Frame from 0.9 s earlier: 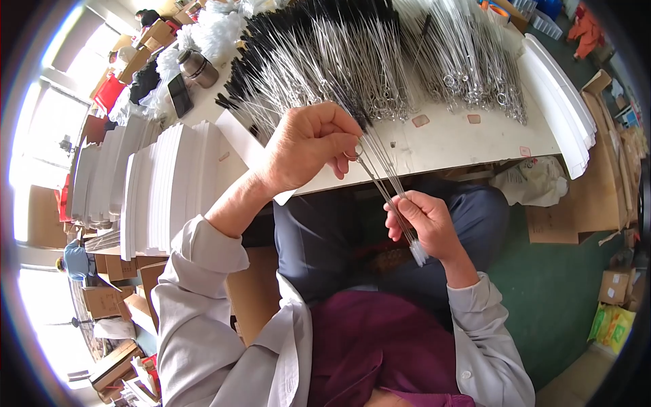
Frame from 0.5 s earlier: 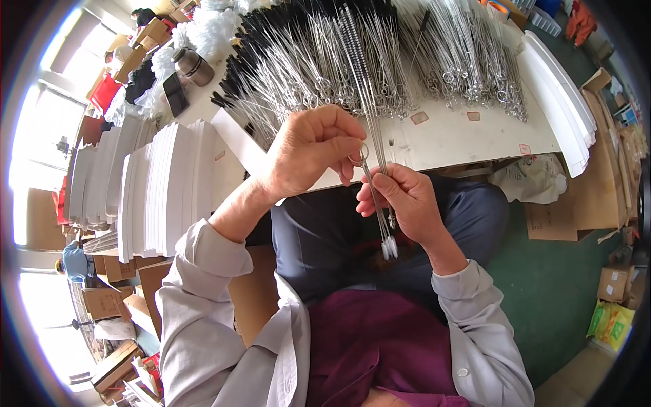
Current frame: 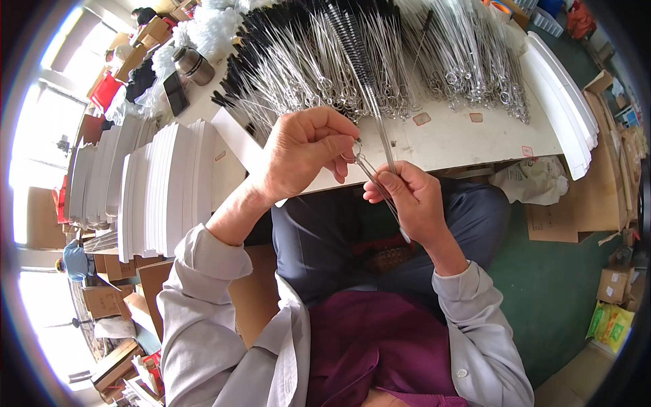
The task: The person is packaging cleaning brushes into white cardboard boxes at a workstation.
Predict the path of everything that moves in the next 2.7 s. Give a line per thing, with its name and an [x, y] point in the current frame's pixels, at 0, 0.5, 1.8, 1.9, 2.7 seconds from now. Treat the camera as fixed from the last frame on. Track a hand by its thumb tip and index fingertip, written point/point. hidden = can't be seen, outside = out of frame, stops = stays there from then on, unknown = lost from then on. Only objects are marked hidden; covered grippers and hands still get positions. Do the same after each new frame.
bunch of wire cleaning brushes: [387, 153] [374, 175] [371, 184] [372, 184] [369, 192]
left hand: [349, 140]/[355, 138] [328, 122]/[336, 119] [318, 130]/[320, 123] [325, 137]/[327, 131] [371, 172]/[375, 187]
right hand: [383, 172]/[372, 177] [387, 195]/[371, 202] [393, 223]/[381, 229] stops

